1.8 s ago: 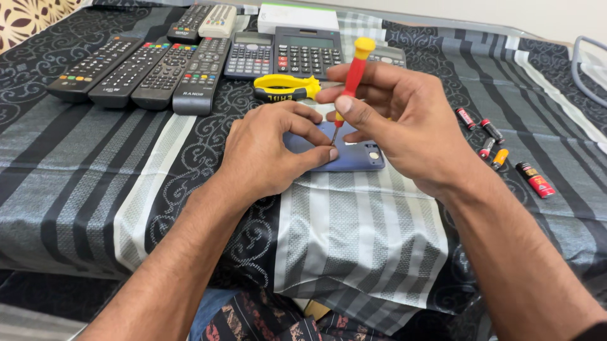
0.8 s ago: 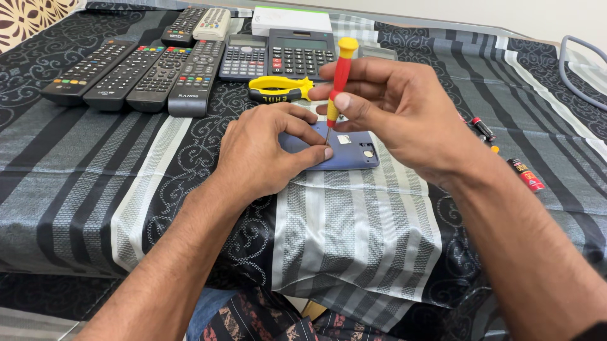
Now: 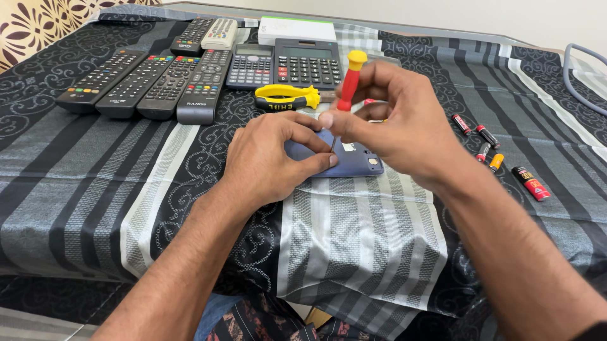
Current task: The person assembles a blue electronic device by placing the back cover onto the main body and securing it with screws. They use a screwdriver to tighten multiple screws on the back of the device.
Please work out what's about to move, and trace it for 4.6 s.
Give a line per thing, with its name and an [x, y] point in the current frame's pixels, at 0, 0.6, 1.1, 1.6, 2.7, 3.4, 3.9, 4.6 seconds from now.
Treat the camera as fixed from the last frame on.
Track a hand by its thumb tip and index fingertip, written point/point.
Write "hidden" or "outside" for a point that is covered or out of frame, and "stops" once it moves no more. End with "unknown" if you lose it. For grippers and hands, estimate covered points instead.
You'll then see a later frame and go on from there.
right hand: [330, 121]/[338, 93] [327, 122]/[342, 111] [330, 116]/[325, 87] [328, 114]/[341, 101] [329, 117]/[348, 104] [339, 112]/[331, 94] [327, 113]/[349, 99] [331, 114]/[330, 101]

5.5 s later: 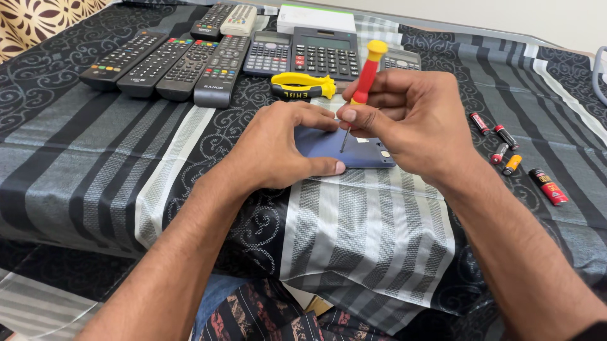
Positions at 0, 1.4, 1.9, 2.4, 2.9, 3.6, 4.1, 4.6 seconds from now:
red and yellow screwdriver: [361, 93] [360, 97] [367, 104] [400, 134] [411, 145] [391, 150] stops
tiny black screw: hidden hidden hidden hidden hidden [364, 113] [366, 112] [337, 125]
left hand: [337, 173]/[334, 128] [340, 172]/[331, 108] [339, 175]/[328, 111] [333, 176]/[330, 132] [339, 166]/[326, 130] [329, 140]/[322, 119] stops
right hand: [348, 112]/[347, 93] [353, 89]/[348, 78] [348, 133]/[345, 113] [406, 150]/[408, 133] [411, 152]/[415, 144] [371, 116]/[372, 107] [374, 112]/[373, 108] [344, 133]/[339, 119]

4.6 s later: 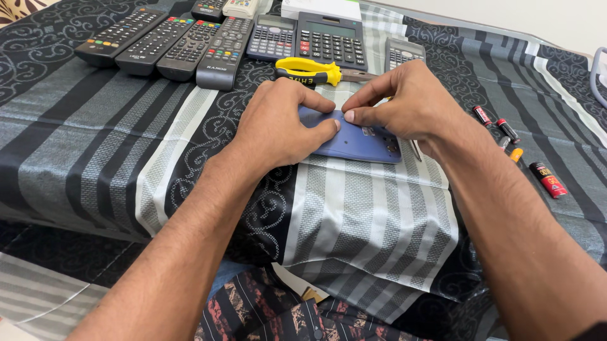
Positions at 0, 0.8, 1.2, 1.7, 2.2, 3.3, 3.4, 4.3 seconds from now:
red and yellow screwdriver: [414, 142] [414, 142] [414, 142] [414, 142] [414, 142] [433, 114] [443, 89] [402, 69]
left hand: [334, 126]/[329, 106] [334, 128]/[328, 109] [334, 127]/[329, 108] [335, 127]/[329, 109] [336, 130]/[329, 110] [332, 133]/[329, 111] [332, 132]/[333, 111] [333, 134]/[341, 117]
right hand: [351, 121]/[346, 108] [353, 123]/[344, 110] [355, 120]/[348, 107] [358, 127]/[346, 117] [391, 109]/[399, 102] [412, 114]/[414, 110] [416, 90]/[413, 94] [376, 69]/[373, 54]

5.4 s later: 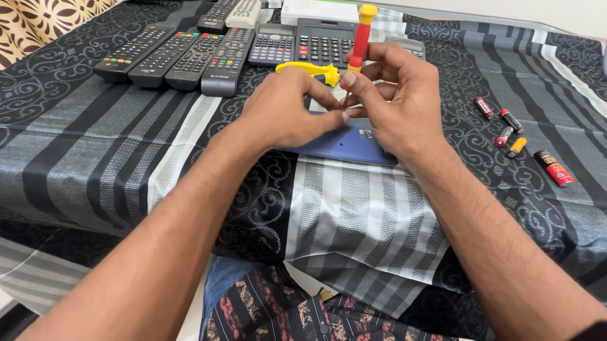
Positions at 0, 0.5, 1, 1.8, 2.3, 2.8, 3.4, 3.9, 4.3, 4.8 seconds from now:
right hand: [347, 77]/[351, 57] [342, 52]/[356, 47] [354, 52]/[335, 50] [348, 59]/[368, 63] [353, 53]/[328, 58] [334, 61]/[352, 56] [361, 61]/[341, 54] [338, 64]/[344, 57] [356, 62]/[341, 56] [361, 64]/[347, 60]

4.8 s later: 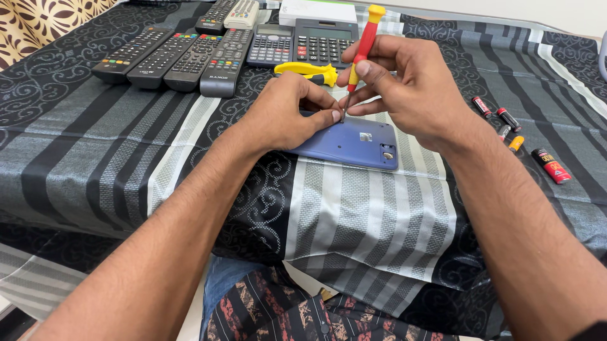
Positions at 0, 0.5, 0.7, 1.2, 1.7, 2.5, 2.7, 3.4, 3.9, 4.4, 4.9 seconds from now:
right hand: [360, 64]/[346, 60] [359, 63]/[346, 59] [357, 64]/[344, 62] [357, 64]/[344, 60] [352, 64]/[344, 64] [366, 68]/[348, 55] [359, 68]/[348, 56] [366, 65]/[350, 45] [356, 57]/[364, 52] [351, 60]/[349, 52] [345, 67]/[344, 50]

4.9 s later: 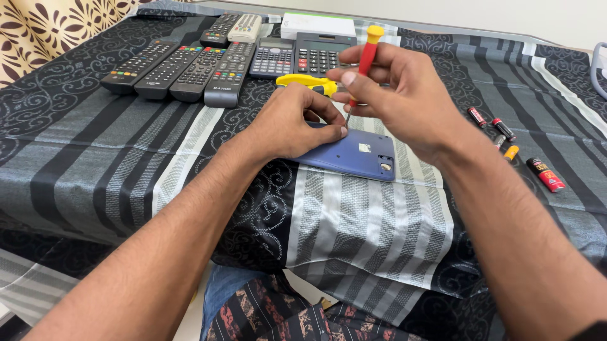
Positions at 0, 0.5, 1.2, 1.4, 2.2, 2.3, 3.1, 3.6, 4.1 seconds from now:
right hand: [345, 80]/[343, 63] [350, 71]/[359, 63] [347, 72]/[361, 71] [349, 73]/[351, 65] [339, 79]/[363, 77] [338, 78]/[363, 78] [354, 70]/[348, 58] [339, 74]/[366, 77] [352, 82]/[346, 49]

